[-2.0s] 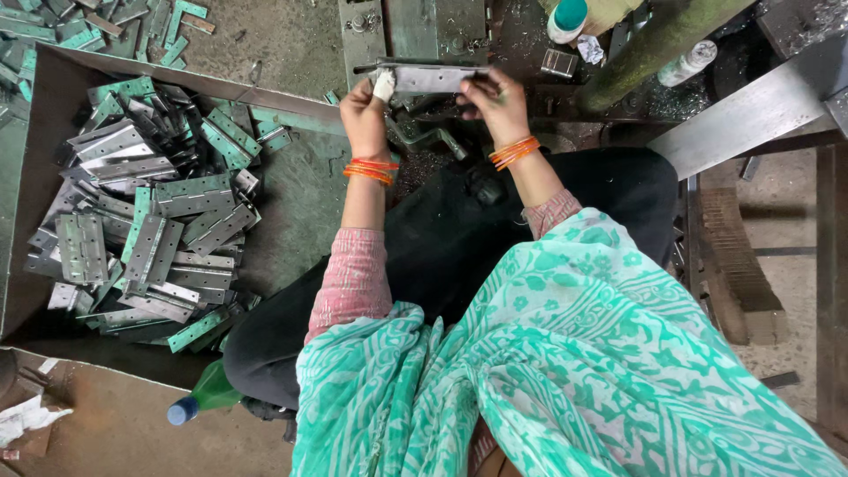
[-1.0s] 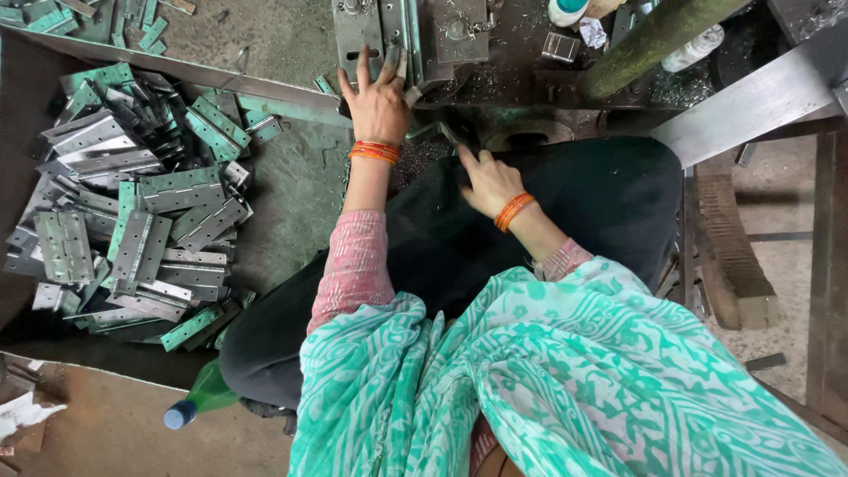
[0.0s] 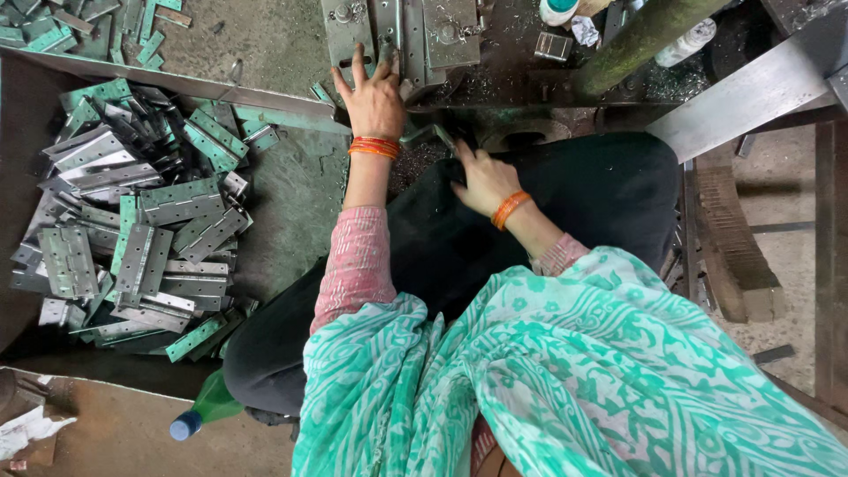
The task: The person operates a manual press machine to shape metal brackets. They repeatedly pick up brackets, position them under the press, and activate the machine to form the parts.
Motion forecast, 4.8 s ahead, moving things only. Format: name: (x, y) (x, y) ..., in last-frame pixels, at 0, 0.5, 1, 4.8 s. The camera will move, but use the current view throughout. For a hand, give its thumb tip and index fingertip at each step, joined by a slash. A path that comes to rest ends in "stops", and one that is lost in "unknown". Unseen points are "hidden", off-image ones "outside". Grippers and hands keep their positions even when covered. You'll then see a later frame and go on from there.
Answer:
left hand: (392, 84)/(396, 65) (395, 68)/(390, 30) (403, 51)/(389, 15) (277, 184)/(249, 172)
right hand: (453, 190)/(460, 142) (449, 175)/(459, 136) (456, 189)/(463, 140) (461, 156)/(466, 118)

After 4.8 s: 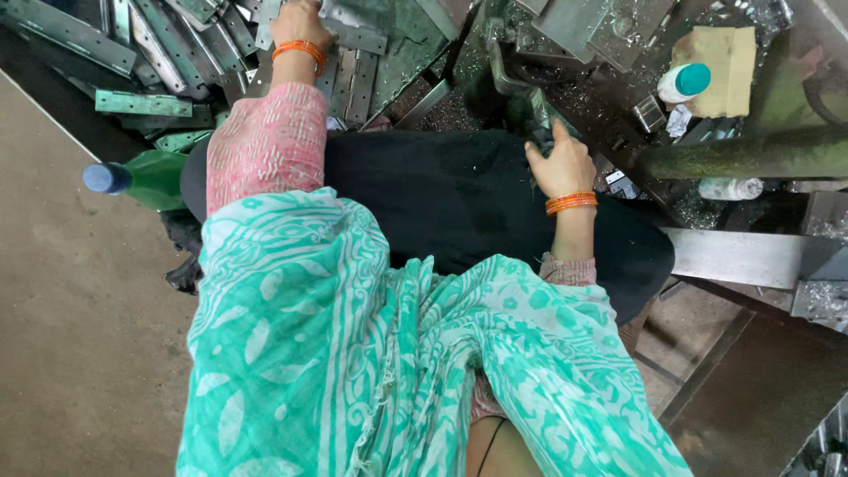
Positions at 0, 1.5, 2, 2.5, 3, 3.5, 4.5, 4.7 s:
steel butt hinge: hidden outside (543, 20) outside outside outside outside outside
bent metal press lever with dark grip: (541, 109) (521, 116) (520, 124) (511, 117) (513, 138) (519, 131) (525, 115) (529, 116)
left hand: (341, 31)/outside outside (518, 104)/(548, 43) (498, 48)/(553, 12) (514, 48)/(537, 12) (544, 18)/outside (531, 35)/(528, 21) (534, 36)/(525, 29)
right hand: (528, 145)/(554, 118) (496, 154)/(524, 131) (494, 161)/(528, 131) (487, 152)/(522, 129) (489, 177)/(523, 147) (498, 174)/(528, 143) (503, 158)/(533, 130) (508, 159)/(537, 128)

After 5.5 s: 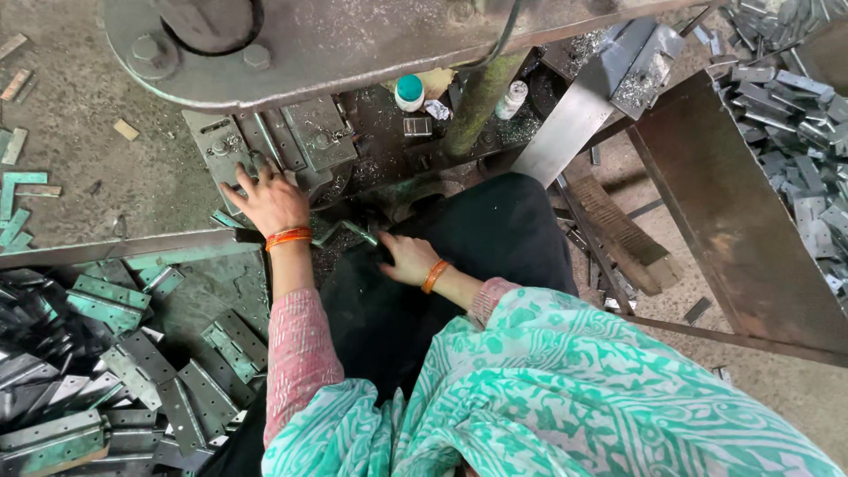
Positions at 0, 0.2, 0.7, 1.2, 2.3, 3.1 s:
bent metal press lever with dark grip: (363, 233) (359, 229) (362, 232) (350, 216) (365, 232) (361, 224)
left hand: (284, 174)/(271, 164) (286, 173)/(269, 162) (294, 176)/(268, 158) (299, 175)/(276, 155) (298, 176)/(274, 151) (301, 158)/(278, 140)
right hand: (380, 269)/(375, 230) (377, 264)/(371, 226) (383, 269)/(377, 228) (369, 247)/(365, 212) (379, 267)/(370, 223) (382, 256)/(374, 217)

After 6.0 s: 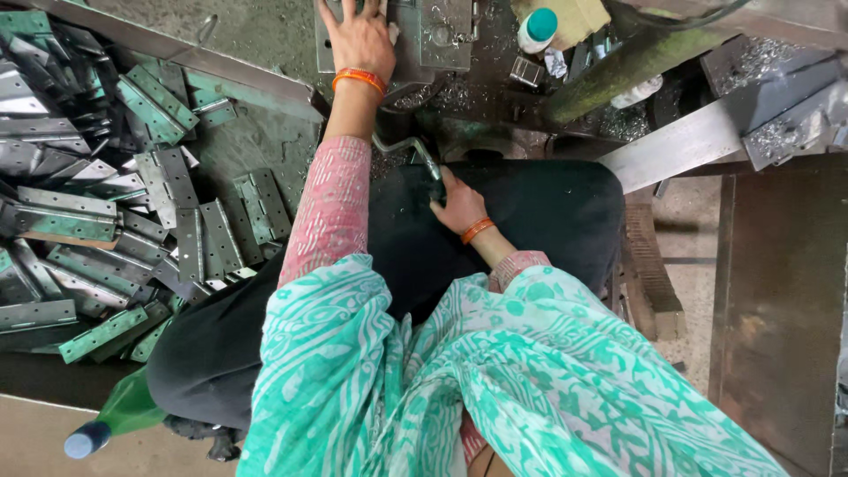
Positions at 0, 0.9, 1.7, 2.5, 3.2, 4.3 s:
bent metal press lever with dark grip: (428, 159) (424, 145) (426, 146) (420, 136) (422, 138) (421, 129)
right hand: (423, 197)/(437, 152) (424, 170)/(435, 156) (426, 170)/(436, 162) (428, 174)/(435, 141) (427, 177)/(438, 143) (428, 146)/(475, 95)

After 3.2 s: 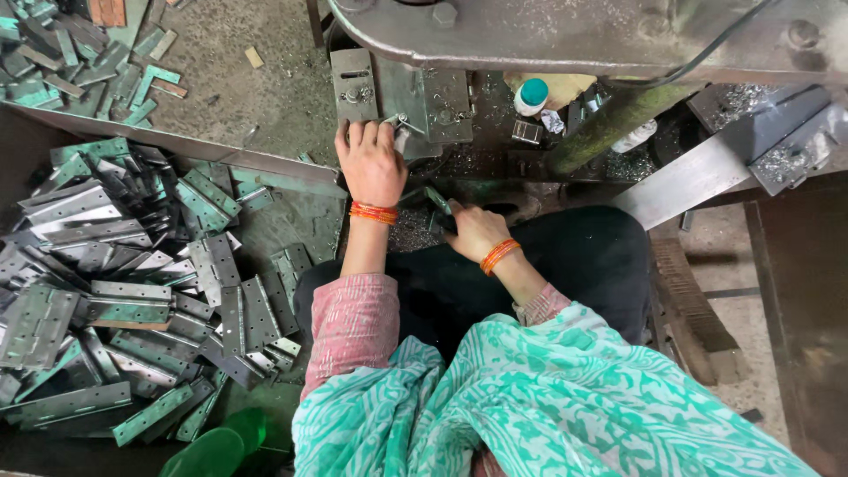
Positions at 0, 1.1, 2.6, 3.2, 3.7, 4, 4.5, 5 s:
steel butt hinge: (404, 133) (404, 128) (398, 130) (411, 134) (435, 137) (437, 135) (444, 123) (410, 123)
left hand: (391, 146)/(388, 126) (394, 149)/(391, 127) (382, 146)/(377, 130) (398, 138)/(390, 128) (401, 131)/(403, 116) (402, 126)/(405, 115) (392, 131)/(376, 104) (424, 173)/(403, 128)
right hand: (447, 236)/(454, 203) (444, 208)/(482, 159) (468, 260)/(478, 219) (484, 205)/(536, 156) (465, 197)/(466, 163) (470, 181)/(466, 164) (476, 151)/(474, 143) (439, 174)/(429, 151)

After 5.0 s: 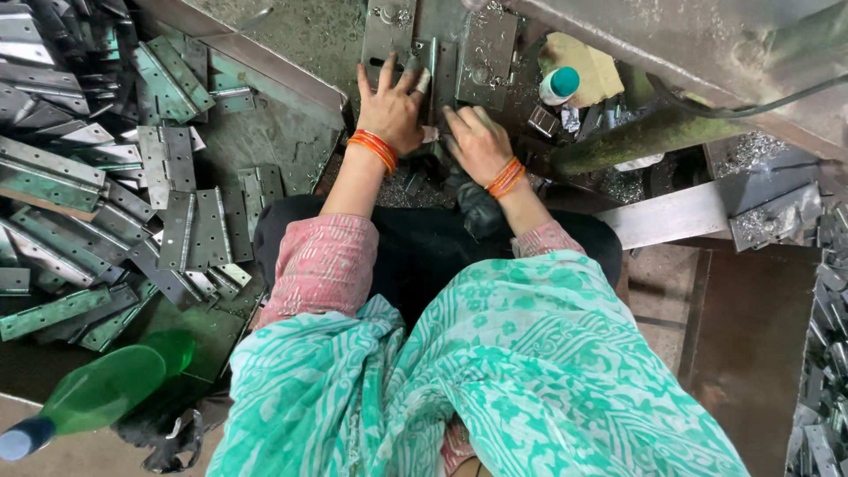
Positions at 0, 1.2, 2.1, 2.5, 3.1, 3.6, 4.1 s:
steel butt hinge: (433, 73) (444, 49) (445, 29) (442, 30) (446, 36) (446, 27) outside
bent metal press lever with dark grip: (444, 159) (445, 158) (445, 166) (448, 177) (447, 188) (447, 170) (446, 180)
left hand: (430, 133)/(422, 76) (436, 106)/(431, 72) (445, 77)/(437, 36) (439, 71)/(437, 33) (445, 66)/(444, 34) (445, 48)/(438, 31) (428, 56)/(415, 11)
right hand: (448, 139)/(446, 111) (454, 205)/(458, 169) (449, 211)/(456, 178) (450, 218)/(454, 183) (441, 225)/(448, 194) (448, 213)/(453, 177) (443, 218)/(447, 184)

